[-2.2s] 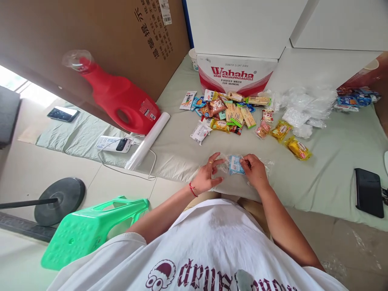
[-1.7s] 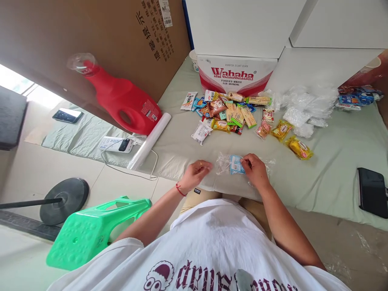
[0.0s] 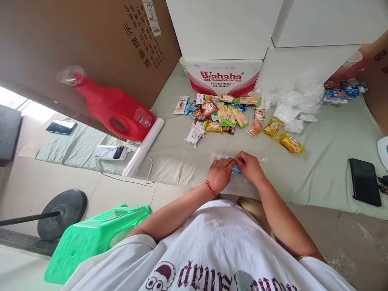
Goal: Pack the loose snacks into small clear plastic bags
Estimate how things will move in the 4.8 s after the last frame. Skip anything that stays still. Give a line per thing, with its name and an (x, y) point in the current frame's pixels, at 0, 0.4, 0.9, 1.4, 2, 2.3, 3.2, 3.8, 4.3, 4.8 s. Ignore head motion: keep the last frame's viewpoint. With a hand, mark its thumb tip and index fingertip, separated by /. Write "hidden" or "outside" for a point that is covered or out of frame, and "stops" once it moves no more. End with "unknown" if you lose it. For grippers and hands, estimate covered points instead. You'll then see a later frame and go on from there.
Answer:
light blue snack packet: (235, 167) (238, 166) (239, 165) (232, 161) (230, 164) (238, 165) (250, 162) (248, 159) (281, 153) (307, 135)
clear plastic wrap: (235, 164) (240, 163) (240, 163) (239, 160) (236, 162) (243, 161) (250, 162) (248, 159) (281, 153) (307, 135)
left hand: (231, 167)/(237, 165) (231, 168)/(241, 161) (231, 168)/(243, 159) (233, 167)/(236, 162) (218, 159)/(217, 161) (232, 160)/(236, 165) (247, 165)/(247, 164) (239, 160)/(235, 156) (255, 156)/(251, 153) (205, 165)/(203, 163)
right hand: (236, 159)/(235, 162) (250, 156)/(249, 154) (256, 158)/(257, 156) (237, 164)/(232, 156) (233, 166)/(230, 158) (235, 167)/(232, 155) (252, 167)/(251, 166) (254, 158)/(248, 156) (294, 149)/(290, 150) unknown

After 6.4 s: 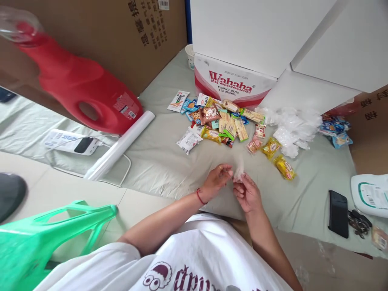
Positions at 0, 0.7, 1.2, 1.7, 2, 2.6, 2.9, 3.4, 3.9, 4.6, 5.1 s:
clear plastic wrap: (239, 171) (237, 177) (241, 176) (236, 181) (230, 185) (246, 179) (244, 181) (246, 193) (241, 190) (237, 180) (231, 186)
left hand: (234, 174)/(232, 170) (236, 187)/(235, 179) (226, 174)/(220, 173) (232, 179)/(229, 180) (236, 179)/(228, 184) (230, 168)/(227, 171) (237, 175)/(235, 175) (243, 207)/(240, 187) (222, 178)/(220, 177) (216, 169)/(215, 172) (198, 167)/(198, 171)
right hand: (242, 175)/(243, 178) (234, 186)/(232, 185) (258, 186)/(258, 187) (241, 177)/(239, 174) (237, 181)/(232, 175) (259, 211)/(256, 207) (248, 194)/(246, 186) (250, 188)/(249, 189) (264, 189)/(263, 187) (237, 186)/(226, 181) (248, 234)/(242, 233)

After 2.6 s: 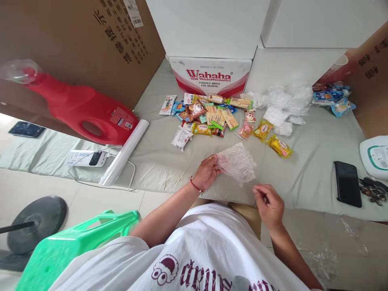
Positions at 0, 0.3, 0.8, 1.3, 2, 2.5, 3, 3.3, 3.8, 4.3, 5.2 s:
clear plastic wrap: (237, 163) (235, 165) (238, 176) (233, 173) (229, 166) (226, 172) (230, 167) (231, 170) (223, 175) (231, 174) (227, 166)
left hand: (219, 155)/(219, 159) (224, 159)/(225, 161) (235, 188)/(233, 172) (214, 166)/(214, 166) (208, 159)/(208, 162) (192, 160)/(192, 164) (203, 148)/(203, 147) (196, 162)/(198, 155) (213, 171)/(214, 158) (200, 152)/(203, 153) (203, 138)/(203, 134)
right hand: (254, 191)/(251, 188) (242, 177)/(239, 169) (241, 171)/(241, 173) (253, 168)/(255, 168) (229, 171)/(218, 168) (244, 213)/(239, 213) (213, 201)/(206, 188) (201, 205)/(200, 186) (229, 163)/(228, 156) (250, 160)/(251, 153) (218, 189)/(212, 178)

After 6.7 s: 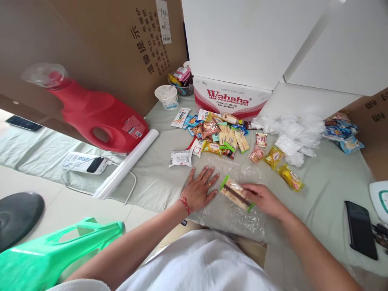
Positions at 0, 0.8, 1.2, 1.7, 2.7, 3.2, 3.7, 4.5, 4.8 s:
clear plastic wrap: (236, 198) (236, 198) (236, 198) (236, 198) (231, 193) (230, 183) (233, 185) (232, 191) (240, 190)
green-edged cracker pack: (241, 140) (245, 164) (231, 193) (231, 191) (231, 190) (231, 190) (232, 189) (230, 191) (235, 189)
left hand: (216, 191)/(219, 175) (217, 191)/(220, 175) (216, 191)/(219, 176) (213, 188)/(219, 175) (202, 206)/(204, 207) (197, 174)/(202, 169) (222, 200)/(234, 190) (213, 182)/(208, 182) (225, 189)/(226, 190)
right hand: (244, 190)/(238, 191) (253, 167)/(248, 162) (232, 199)/(233, 185) (238, 202)/(232, 186) (256, 218)/(251, 218) (252, 169)/(249, 165) (238, 175)/(236, 175) (234, 204)/(220, 197) (232, 205)/(221, 199)

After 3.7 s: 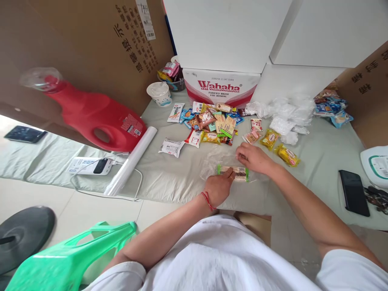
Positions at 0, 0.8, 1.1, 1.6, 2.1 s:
clear plastic wrap: (233, 168) (234, 175) (243, 173) (240, 175) (227, 173)
left hand: (225, 182)/(235, 173) (214, 167)/(210, 168) (226, 172)/(227, 173) (231, 176)/(233, 174) (222, 176)/(226, 174)
right hand: (237, 158)/(236, 159) (236, 185)/(223, 180) (235, 186)/(224, 182) (254, 173)/(254, 173) (232, 168)/(230, 170)

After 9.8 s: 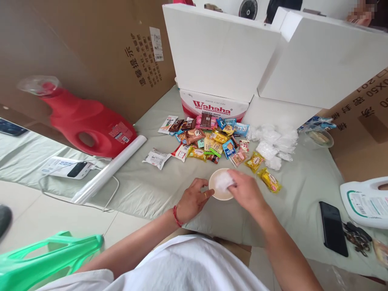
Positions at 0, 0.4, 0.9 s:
white paper bowl: (222, 184) (229, 180) (275, 182)
small wad of clear plastic: (223, 181) (271, 135) hidden
left hand: (207, 194)/(215, 193) (212, 193)/(222, 192) (232, 203)/(238, 192)
right hand: (228, 185)/(224, 177) (265, 133)/(285, 123) (278, 203)/(274, 203)

